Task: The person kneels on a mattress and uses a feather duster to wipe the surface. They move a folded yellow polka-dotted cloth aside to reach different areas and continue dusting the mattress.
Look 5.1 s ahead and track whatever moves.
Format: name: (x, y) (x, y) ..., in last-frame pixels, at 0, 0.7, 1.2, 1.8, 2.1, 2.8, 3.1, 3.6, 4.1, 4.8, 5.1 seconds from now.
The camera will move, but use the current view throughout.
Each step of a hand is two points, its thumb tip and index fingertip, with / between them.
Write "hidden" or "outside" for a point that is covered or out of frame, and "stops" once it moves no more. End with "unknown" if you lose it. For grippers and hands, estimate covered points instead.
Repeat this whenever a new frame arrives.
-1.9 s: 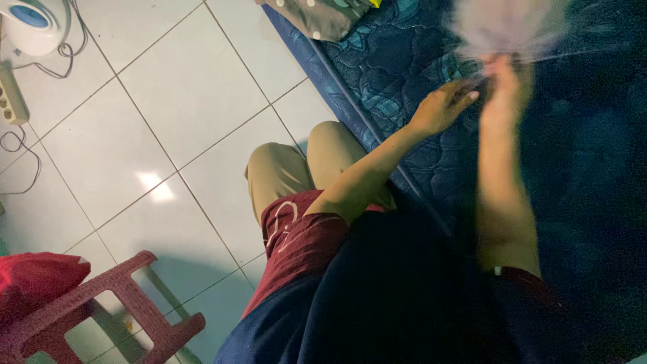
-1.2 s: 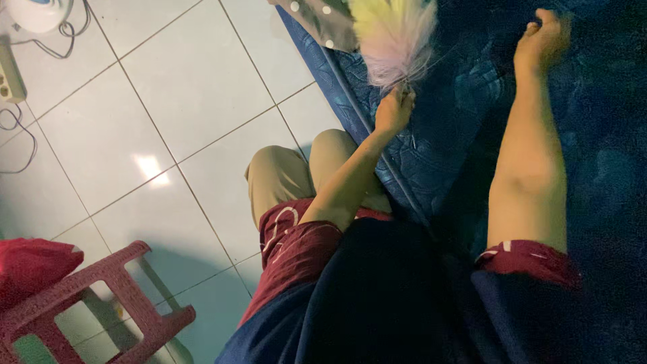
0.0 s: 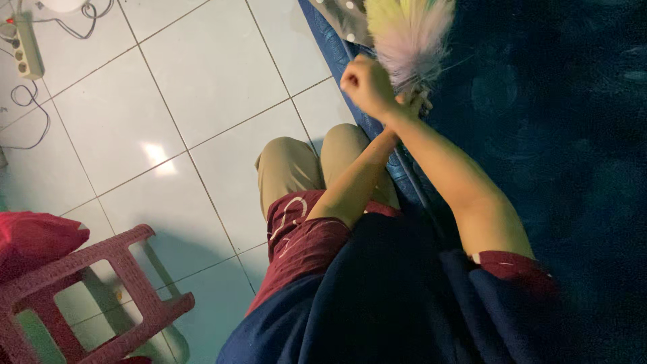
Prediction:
pastel feather duster: (409, 42) (472, 42) (587, 59) outside outside outside outside (329, 12) (308, 20) (279, 31) (502, 4)
folded yellow and grey polka-dot cloth: (346, 16) (346, 16) (373, 23) (365, 44) (389, 101) (393, 138) (387, 142) stops
left hand: (426, 97)/(424, 92) (404, 113)/(404, 106) (304, 6)/outside (331, 68)/(323, 54) (355, 145)/(353, 134) (368, 95)/(349, 68) (412, 102)/(401, 71) (408, 98)/(388, 68) (406, 91)/(385, 64) (405, 100)/(387, 70) (402, 92)/(382, 65)
right hand: (347, 78)/(347, 77) (445, 85)/(442, 82) (575, 81)/(570, 77) (460, 32)/(460, 22) (523, 9)/outside (550, 3)/outside (442, 21)/(440, 10) (380, 40)/(376, 30) unknown

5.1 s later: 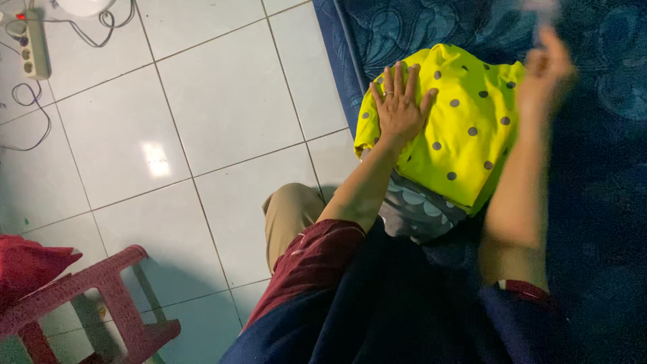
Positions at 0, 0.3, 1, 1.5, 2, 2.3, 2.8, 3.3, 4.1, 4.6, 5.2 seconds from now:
pastel feather duster: (541, 8) (616, 46) (308, 72) outside outside outside outside outside outside outside outside
left hand: (433, 93)/(413, 66) (431, 91)/(412, 64) (427, 105)/(417, 83) (433, 101)/(414, 74) (434, 102)/(416, 74) (431, 104)/(415, 75) (436, 109)/(420, 51) (411, 60)/(409, 20) (394, 65)/(375, 31) (391, 77)/(372, 44) (382, 87)/(366, 53)
right hand: (538, 57)/(542, 33) (586, 93)/(587, 89) (381, 95)/(368, 84) (591, 12)/outside (511, 4)/outside (383, 24)/(378, 10) outside (528, 5)/(516, 20) (446, 49)/(441, 31) unknown

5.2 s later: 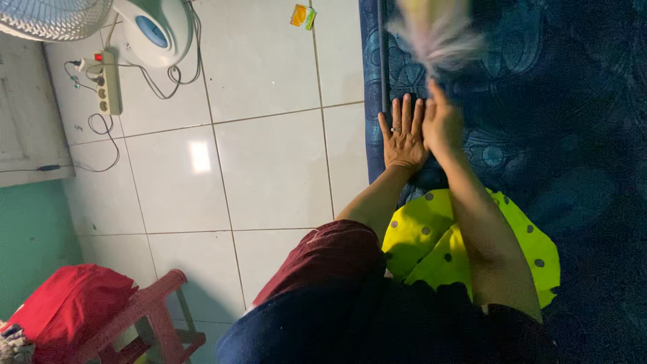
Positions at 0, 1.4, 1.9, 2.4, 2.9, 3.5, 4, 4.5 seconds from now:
pastel feather duster: (435, 30) (421, 9) (538, 8) (537, 9) (627, 8) outside outside outside
left hand: (430, 134)/(417, 102) (433, 132)/(417, 101) (432, 128)/(416, 97) (440, 86)/(421, 49) (437, 92)/(418, 60) (451, 104)/(434, 70) (449, 105)/(433, 73) (451, 109)/(436, 75)
right hand: (429, 99)/(430, 81) (423, 72)/(419, 53) (513, 66)/(530, 44) (511, 77)/(529, 57) (587, 74)/(609, 57) (486, 26)/outside (474, 45)/(471, 25) outside

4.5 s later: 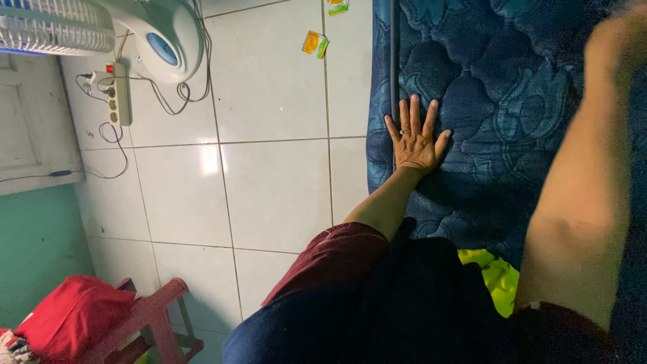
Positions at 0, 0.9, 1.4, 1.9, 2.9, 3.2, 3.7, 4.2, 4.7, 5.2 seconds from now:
pastel feather duster: (416, 17) (403, 7) hidden hidden hidden (465, 21) (508, 58) (604, 81) (537, 84) (586, 134)
left hand: (449, 134)/(433, 102) (447, 133)/(431, 101) (447, 131)/(431, 100) (449, 135)/(433, 102) (439, 135)/(422, 105) (455, 131)/(437, 99) (478, 112)/(461, 78) (462, 112)/(453, 71) (478, 174)/(481, 137) (474, 185)/(485, 145)
right hand: (634, 6)/(630, 1) (456, 38)/(447, 26) outside unknown

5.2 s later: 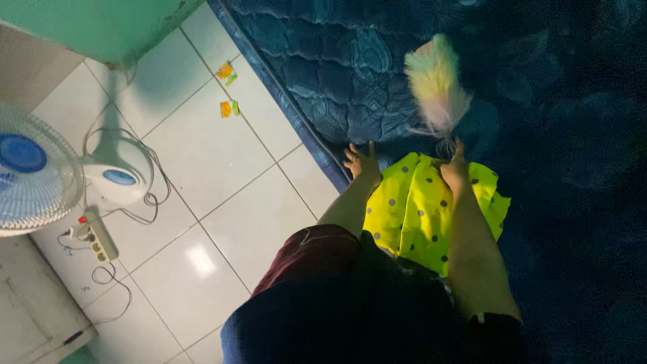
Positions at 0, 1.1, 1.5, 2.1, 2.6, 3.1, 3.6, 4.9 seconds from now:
pastel feather duster: (438, 99) (446, 96) (437, 106) (437, 58) (422, 62) (434, 53) (495, 23) (501, 71)
left hand: (380, 178)/(370, 142) (374, 161)/(370, 141) (378, 166)/(375, 152) (391, 175)/(386, 161) (388, 174)/(381, 161) (393, 168)/(385, 153) (462, 161)/(435, 150) (478, 172)/(450, 144)
right hand: (432, 160)/(458, 135) (431, 158)/(457, 138) (454, 160)/(457, 150) (447, 124)/(453, 107) (433, 123)/(431, 102) (442, 116)/(444, 97) (534, 72)/(524, 72) (547, 92)/(535, 84)

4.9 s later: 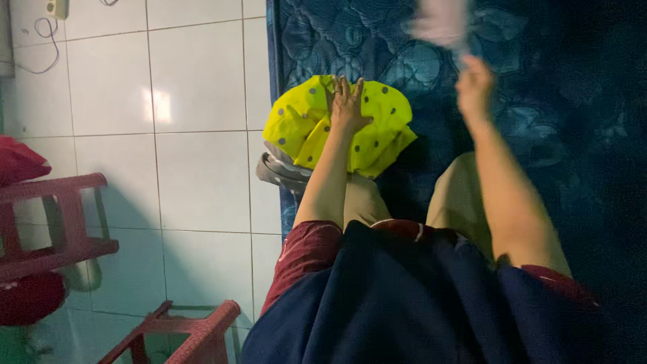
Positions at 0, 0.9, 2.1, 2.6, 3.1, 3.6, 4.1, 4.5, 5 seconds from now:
pastel feather duster: (443, 20) (463, 17) outside (364, 9) outside outside outside outside hidden
left hand: (372, 120)/(362, 77) (423, 135)/(395, 88) (423, 87)/(403, 50) (428, 87)/(407, 53) (421, 89)/(400, 51) (416, 92)/(395, 53) (415, 93)/(393, 56) (411, 90)/(391, 53) (411, 89)/(390, 53)
right hand: (465, 69)/(460, 55) (442, 79)/(444, 64) (545, 42)/(547, 35) (409, 50)/(400, 39) outside (581, 63)/(597, 48) (413, 37)/(410, 23) outside outside

